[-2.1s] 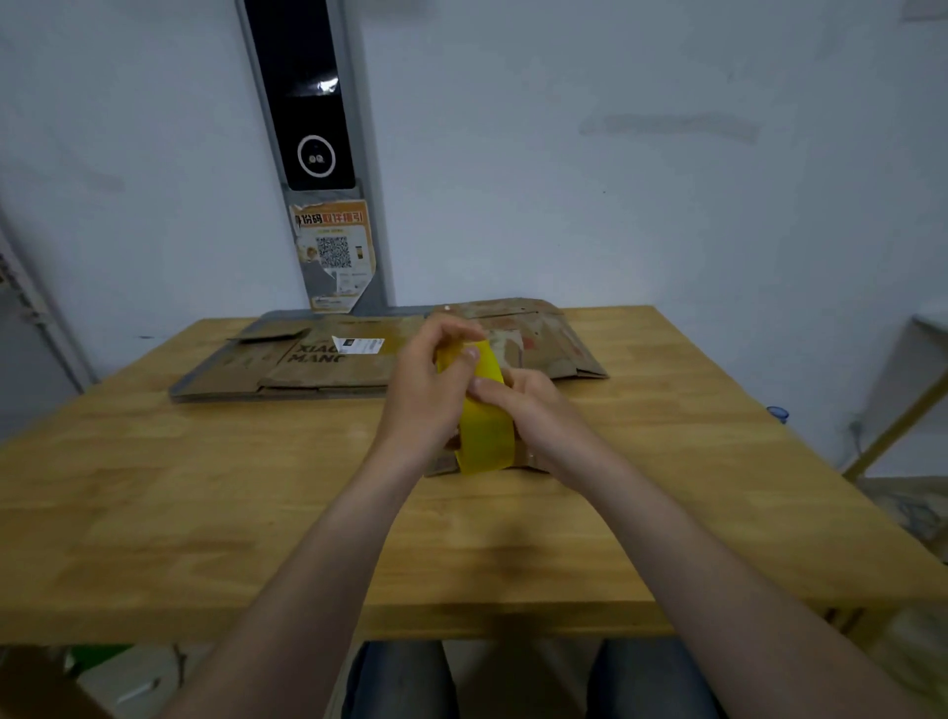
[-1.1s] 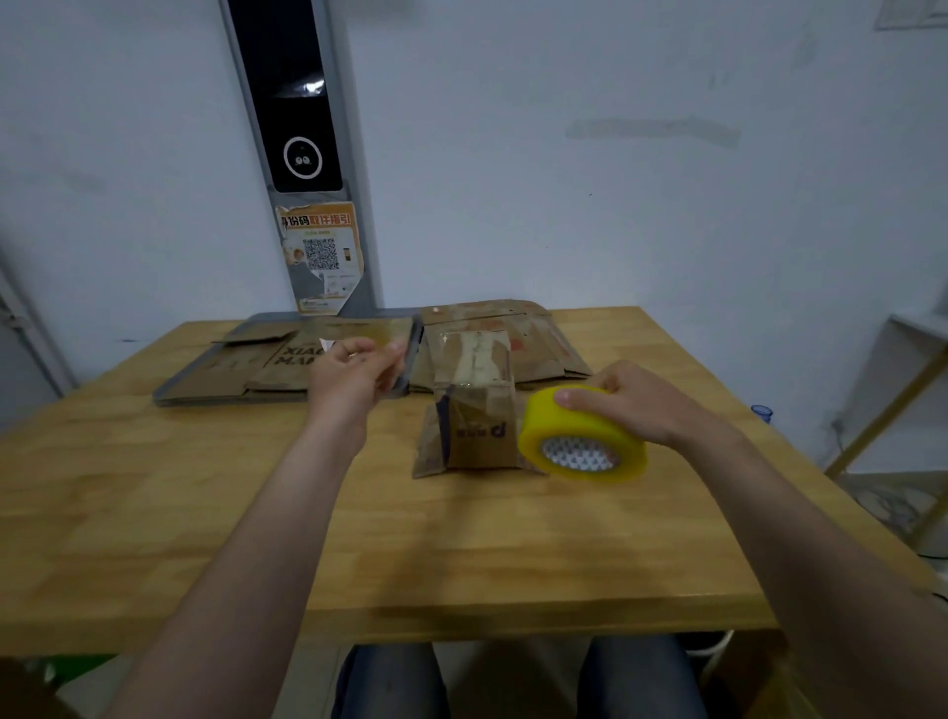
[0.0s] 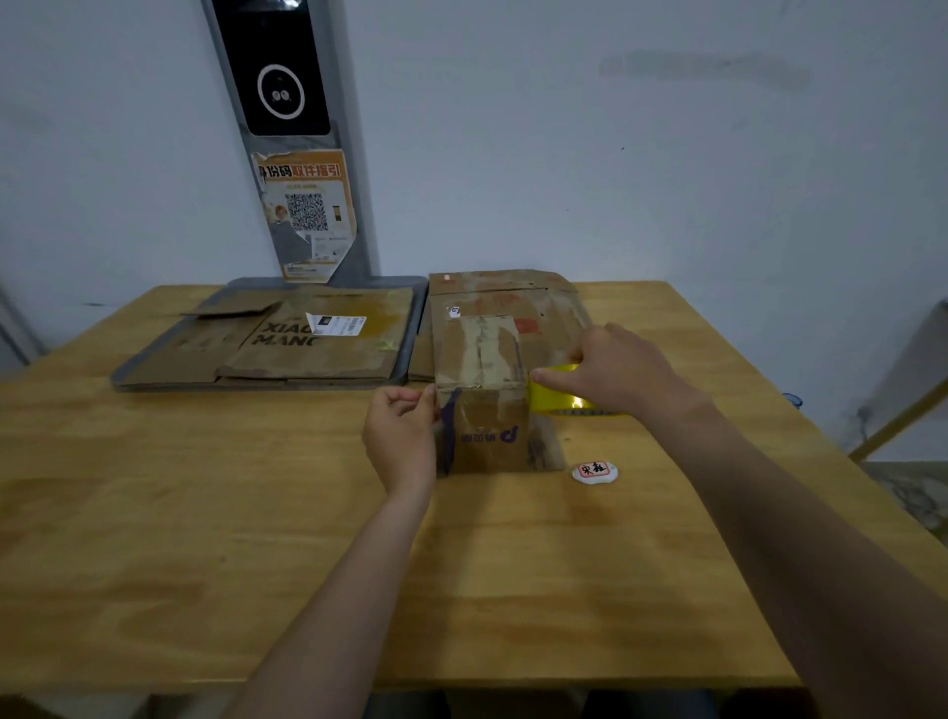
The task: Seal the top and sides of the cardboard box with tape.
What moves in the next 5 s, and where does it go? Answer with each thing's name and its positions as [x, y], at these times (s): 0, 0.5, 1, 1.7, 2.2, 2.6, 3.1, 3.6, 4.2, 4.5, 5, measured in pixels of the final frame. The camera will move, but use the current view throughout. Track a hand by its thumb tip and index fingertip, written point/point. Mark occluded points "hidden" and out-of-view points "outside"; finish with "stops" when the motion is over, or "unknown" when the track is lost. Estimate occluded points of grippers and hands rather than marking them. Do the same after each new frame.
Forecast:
yellow packing tape roll: [570, 388] [570, 392] [568, 395] [565, 402] [556, 401] [553, 408] [549, 413] [560, 421] [560, 415] [558, 418] [540, 436]
small brown cardboard box: [484, 396] [484, 396] [484, 396] [484, 396] [484, 396] [474, 397] [475, 399] [470, 398] [468, 396] [466, 394] [477, 376]
left hand: [427, 390]/[419, 401] [442, 381]/[470, 352] [478, 392]/[482, 365] [501, 375]/[501, 361] [454, 385]/[464, 362] [436, 386]/[448, 358] [503, 401]/[492, 381] [504, 402]/[472, 386] [500, 401]/[470, 384] [508, 400]/[475, 383] [497, 375]/[426, 296]
right hand: [529, 370]/[579, 376] [533, 372]/[599, 388] [534, 374]/[588, 391] [533, 384]/[577, 400] [527, 383]/[575, 403] [521, 386]/[569, 408] [515, 398]/[553, 415] [533, 416]/[555, 417] [520, 403]/[563, 420] [520, 404]/[560, 413] [513, 388]/[542, 413]

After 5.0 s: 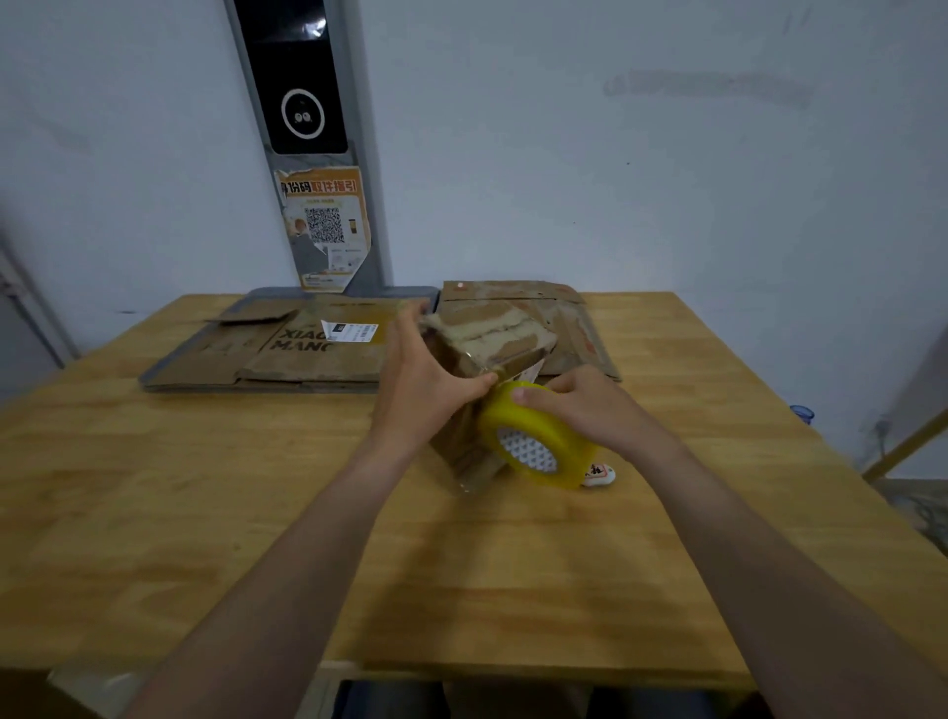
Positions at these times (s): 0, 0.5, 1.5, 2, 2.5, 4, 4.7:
yellow packing tape roll: [536, 436] [477, 442] [435, 390] [454, 433] [405, 464] [418, 468] [419, 467]
small brown cardboard box: [481, 383] [494, 333] [497, 378] [490, 401] stops
small white oval cutter with red label: [597, 476] [597, 476] [597, 476] [597, 476] hidden [583, 450] [537, 398]
left hand: [496, 378]/[430, 303] [501, 369]/[481, 277] [490, 371]/[453, 339] [516, 414]/[474, 382] [470, 409]/[455, 412] [467, 401]/[476, 422] [478, 404]/[481, 420]
right hand: [509, 389]/[540, 415] [506, 373]/[545, 345] [483, 344]/[514, 300] [497, 382]/[503, 350] [492, 382]/[501, 356] [588, 453]/[591, 455] [519, 392]/[515, 396]

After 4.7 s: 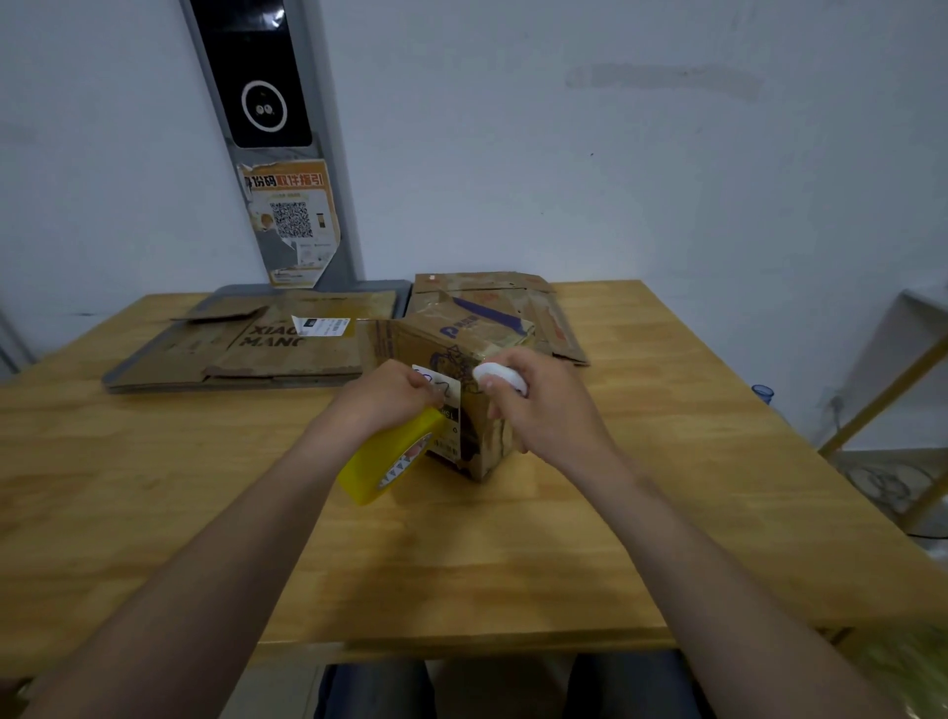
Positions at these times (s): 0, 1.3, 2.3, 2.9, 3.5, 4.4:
yellow packing tape roll: [391, 452] [377, 465] [386, 430] [353, 421] [360, 426] [407, 415]
small brown cardboard box: [461, 385] [461, 385] [461, 385] [425, 372] [441, 427] [439, 409]
small white oval cutter with red label: [501, 378] [535, 478] stops
left hand: [447, 388]/[450, 403] [429, 400]/[436, 410] [410, 367]/[408, 368] [375, 381]/[354, 358] [411, 406]/[383, 366] [419, 356]/[439, 323]
right hand: [485, 373]/[481, 377] [539, 448]/[515, 448] [518, 346]/[517, 305] [458, 390]/[457, 382] [443, 398]/[448, 380] [364, 447]/[380, 450]

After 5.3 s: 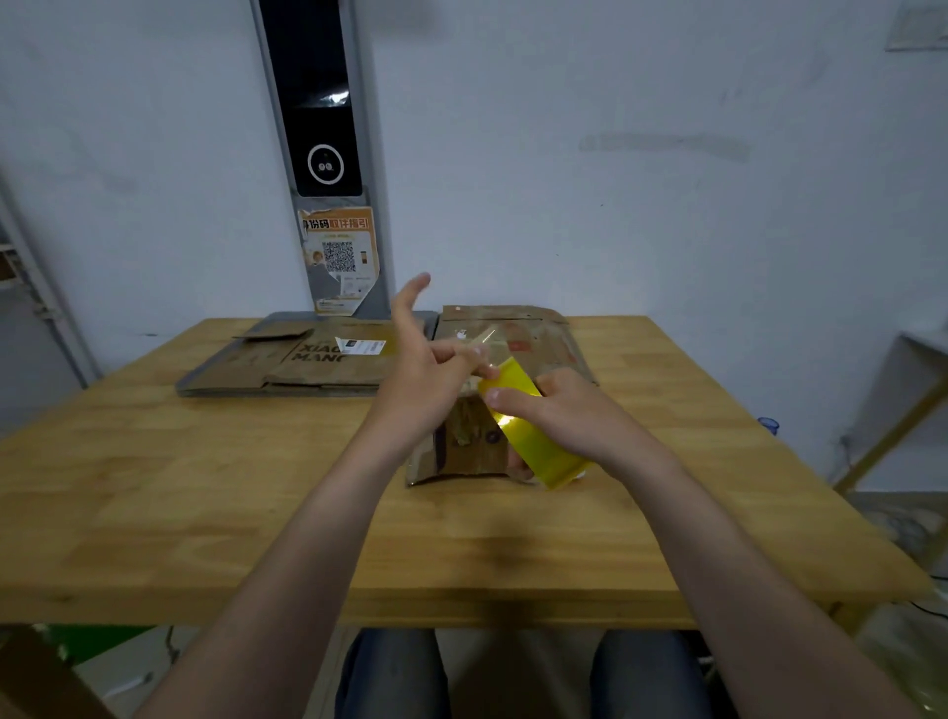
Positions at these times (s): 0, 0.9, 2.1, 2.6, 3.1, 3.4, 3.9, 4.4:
yellow packing tape roll: [533, 422] [560, 414] [527, 395] [528, 393] [526, 396] stops
small brown cardboard box: [468, 412] [468, 412] [468, 412] [470, 390] stops
left hand: [480, 347]/[447, 286] [406, 326]/[395, 336] [421, 393]/[427, 428] [476, 347]/[441, 337] [463, 374]/[428, 361] [432, 368]/[423, 358] [500, 389]/[437, 350] [447, 380]/[422, 360]
right hand: [486, 390]/[509, 425] [541, 387]/[561, 409] [509, 367]/[498, 354] [511, 367]/[504, 345] [512, 369]/[505, 348] stops

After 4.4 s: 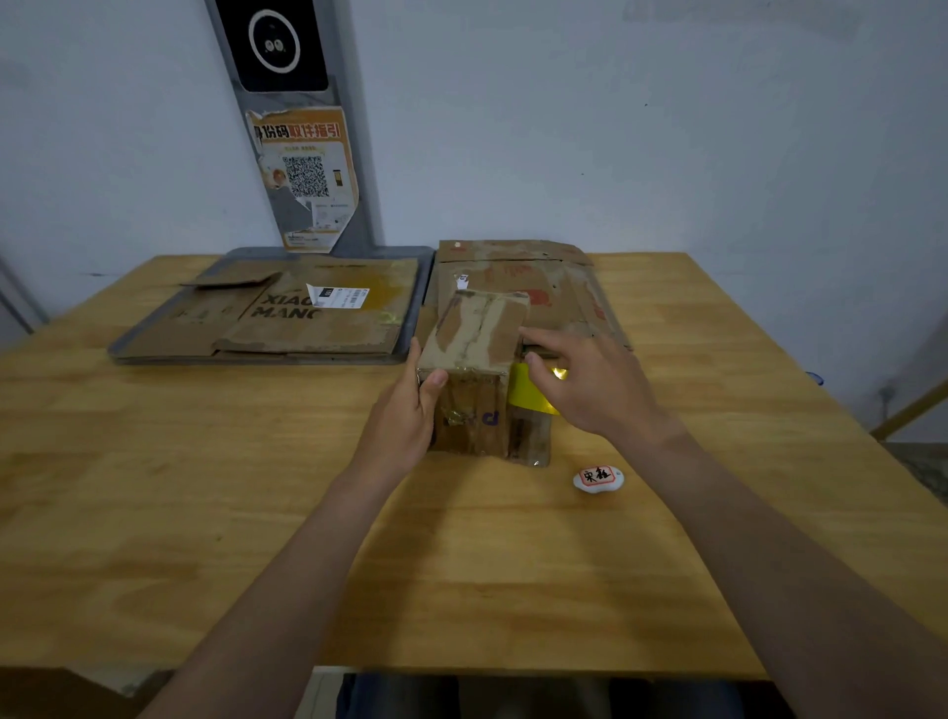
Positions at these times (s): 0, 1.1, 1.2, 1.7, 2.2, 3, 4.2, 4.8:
yellow packing tape roll: [545, 388] [534, 395] [529, 394] [534, 414] [489, 447] [446, 407] [400, 452] [417, 463]
small brown cardboard box: [472, 377] [474, 380] [470, 379] [473, 366] [502, 315] [495, 389] [477, 383] [483, 380]
left hand: [444, 367]/[410, 332] [491, 382]/[475, 340] [488, 384]/[468, 345] [486, 369]/[402, 292] [506, 364]/[497, 241] [513, 385]/[475, 359] [475, 402]/[465, 403] [479, 393]/[478, 405]
right hand: [531, 354]/[519, 327] [509, 372]/[506, 327] [504, 370]/[500, 324] [508, 370]/[520, 316] [494, 373]/[508, 211] [505, 365]/[522, 316] [492, 372]/[508, 329] [596, 358]/[580, 347]

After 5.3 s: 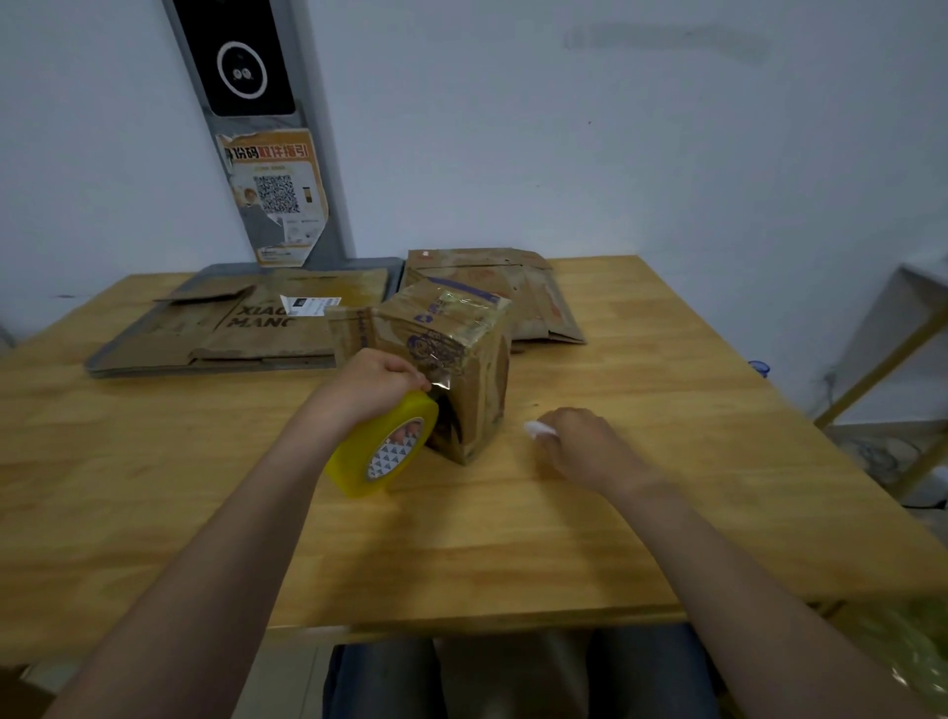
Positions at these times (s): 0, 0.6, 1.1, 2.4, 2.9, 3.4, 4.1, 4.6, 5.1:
yellow packing tape roll: [382, 442] [379, 446] [376, 445] [357, 430] [358, 418] [357, 394] [305, 440] [311, 450] [409, 361]
small brown cardboard box: [444, 366] [444, 366] [444, 366] [436, 371] [434, 369] [426, 377] [403, 413] [390, 413] [483, 338]
small white oval cutter with red label: [541, 430] [443, 369] [444, 377] [509, 470] stops
left hand: [423, 374]/[436, 385] [425, 373]/[430, 393] [421, 375]/[430, 384] [375, 347]/[390, 353] [375, 341]/[386, 345] [385, 327]/[353, 324] [287, 368]/[285, 376] [313, 387]/[289, 375] [428, 299]/[410, 283]
right hand: [541, 430]/[544, 448] [426, 363]/[454, 377] [436, 369]/[461, 381] [434, 353]/[452, 307] [430, 334]/[453, 321] [432, 325]/[440, 338] [428, 365]/[436, 309] [414, 401]/[419, 374] [512, 344]/[513, 311]

